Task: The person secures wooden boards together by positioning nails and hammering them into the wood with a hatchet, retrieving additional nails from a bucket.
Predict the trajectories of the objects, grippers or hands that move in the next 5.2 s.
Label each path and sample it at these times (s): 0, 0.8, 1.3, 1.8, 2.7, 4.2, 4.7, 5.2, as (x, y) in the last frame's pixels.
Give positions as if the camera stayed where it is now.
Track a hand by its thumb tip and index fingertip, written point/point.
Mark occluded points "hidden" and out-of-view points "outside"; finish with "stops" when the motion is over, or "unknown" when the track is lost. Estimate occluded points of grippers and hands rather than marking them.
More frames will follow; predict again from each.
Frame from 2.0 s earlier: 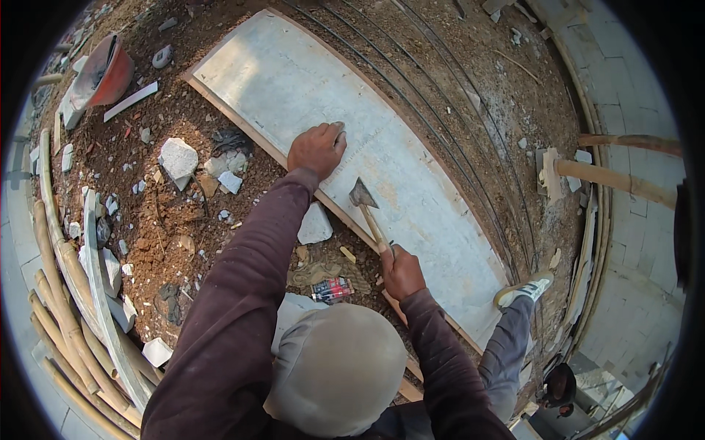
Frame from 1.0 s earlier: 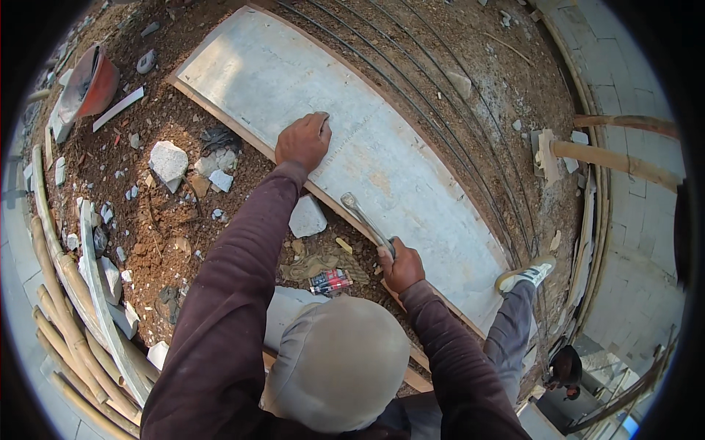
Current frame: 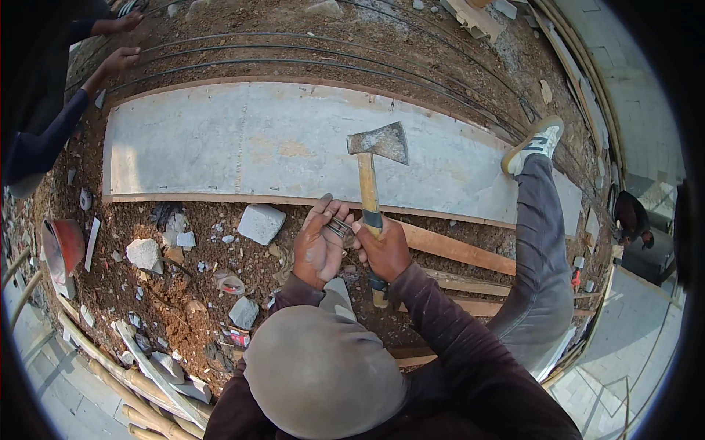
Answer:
hatchet with wooden handle: (368, 185) (390, 184) (370, 210) (367, 213) (363, 213) (338, 188) (386, 206) (373, 200)
handful of nails: (337, 228) (325, 196) (328, 199) (324, 200) (261, 152) (258, 131) (255, 142) (252, 154)
left hand: (324, 209)/(330, 195) (333, 193)/(329, 188) (334, 193)/(333, 187) (332, 193)/(332, 186) (268, 144)/(262, 135) (260, 141)/(258, 130) (266, 142)/(264, 132) (258, 149)/(255, 140)
right hand: (355, 222)/(357, 228) (385, 219)/(389, 227) (381, 238)/(389, 228) (381, 237)/(390, 235) (373, 240)/(385, 236) (368, 207)/(384, 190) (400, 225)/(416, 218) (382, 220)/(399, 222)

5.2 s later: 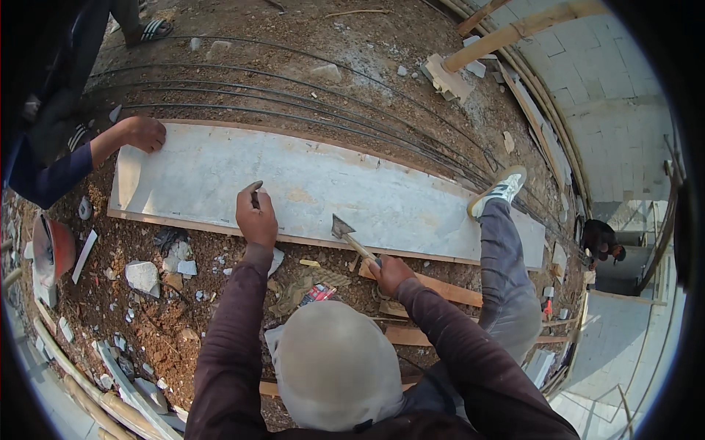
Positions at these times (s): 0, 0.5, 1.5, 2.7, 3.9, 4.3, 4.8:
hatchet with wooden handle: (356, 244) (342, 252) (384, 258) (398, 263) (413, 276) (389, 265) (404, 265)
handful of nails: (256, 198) (323, 291) (358, 280) (365, 245) (310, 208) hidden hidden
left hand: (262, 194)/(259, 186) (319, 277)/(318, 265) (354, 267)/(359, 260) (371, 243)/(371, 237) (317, 208)/(313, 193) stops
right hand: (364, 260)/(377, 264) (345, 278)/(353, 282) (376, 282)/(374, 287) (402, 283)/(408, 286) (399, 287)/(402, 283) (395, 280)/(400, 282) (400, 281)/(401, 279)

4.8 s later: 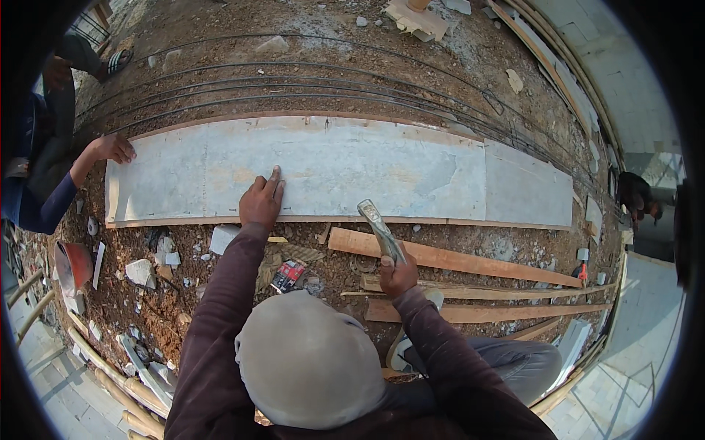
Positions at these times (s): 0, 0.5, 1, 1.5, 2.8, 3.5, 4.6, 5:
hatchet with wooden handle: (383, 233) (325, 225) (382, 223) (410, 213) (472, 223) (465, 231) (431, 218) (442, 222)
handful of nails: hidden hidden hidden (229, 170) (390, 235) (384, 211) (392, 215) hidden
left hand: (283, 184)/(279, 169) (282, 185)/(281, 167) (293, 183)/(293, 165) (213, 164)/(209, 157) (394, 234)/(389, 237) (392, 210)/(387, 207) (395, 212)/(393, 206) (384, 207)/(379, 191)
right hand: (376, 251)/(384, 249) (351, 241)/(367, 229) (388, 241)/(398, 242) (409, 236)/(415, 256) (479, 231)/(484, 249) (469, 243)/(467, 261) (445, 237)/(448, 236) (451, 241)/(453, 240)

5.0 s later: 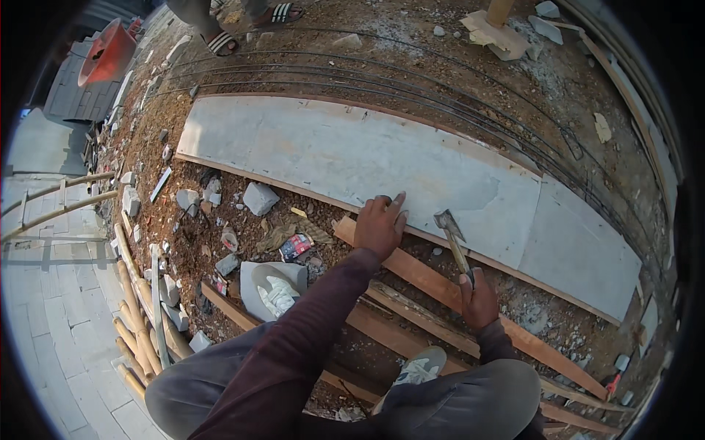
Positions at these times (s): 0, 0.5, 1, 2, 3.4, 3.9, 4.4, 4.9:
hatchet with wooden handle: (456, 249) (443, 236) (480, 242) (370, 194) (447, 275) (479, 277) (493, 297) (474, 265)
handful of nails: hidden hidden hidden hidden (424, 300) (446, 291) (445, 229) (445, 238)
left hand: (398, 212)/(396, 194) (387, 212)/(385, 191) (385, 211)/(384, 187) (362, 199)/(364, 181) (431, 289)/(433, 274) (451, 292)/(450, 285) (452, 232)/(450, 226) (449, 237)/(450, 231)
right hand: (457, 274)/(463, 276) (453, 262)/(462, 261) (464, 271)/(468, 257) (422, 236)/(444, 221) (431, 305)/(435, 296) (464, 304)/(464, 309) (477, 319)/(477, 320) (476, 295)/(482, 295)

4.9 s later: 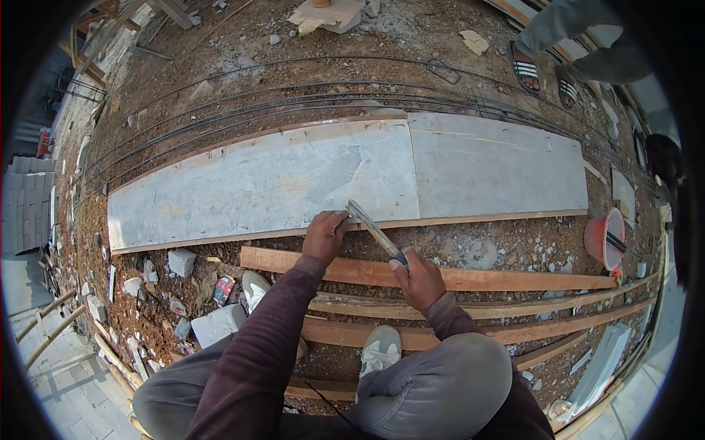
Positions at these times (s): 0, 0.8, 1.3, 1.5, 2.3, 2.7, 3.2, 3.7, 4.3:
hatchet with wooden handle: (378, 234) (421, 252) (377, 236) (402, 236) (317, 200) (375, 211) (371, 202) (392, 232) (460, 297)
right hand: (393, 262)/(403, 259) (401, 267)/(410, 241) (390, 260)/(401, 250) (397, 259)/(408, 250) (363, 227)/(383, 208) (406, 230)/(423, 216) (405, 225)/(419, 214) (400, 249)/(415, 245) (448, 318)/(454, 318)

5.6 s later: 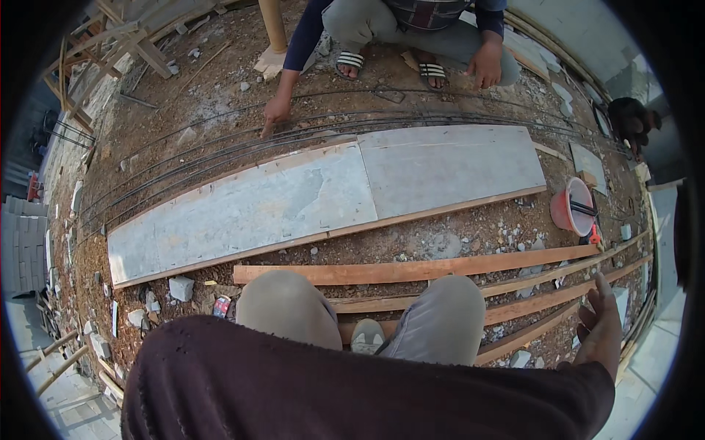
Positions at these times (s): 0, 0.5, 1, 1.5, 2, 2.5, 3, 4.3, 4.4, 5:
hatchet with wooden handle: hidden (449, 252) (438, 218) (424, 216) (328, 213) (226, 255) (260, 347) (311, 273) (309, 273) (445, 256)
pink-red plastic bucket of nails: (574, 208) (574, 208) (574, 208) (574, 208) (574, 208) (566, 198) (548, 219) (515, 224) stops
left hand: (514, 368)/(515, 342) (445, 254)/(429, 238) (437, 194)/(438, 197) (401, 152)/(407, 171) (334, 137)/(339, 152) (246, 232)/(250, 247) (224, 248)/(238, 251) (308, 216)/(314, 224) (310, 216)/(315, 225) (453, 229)/(453, 233)

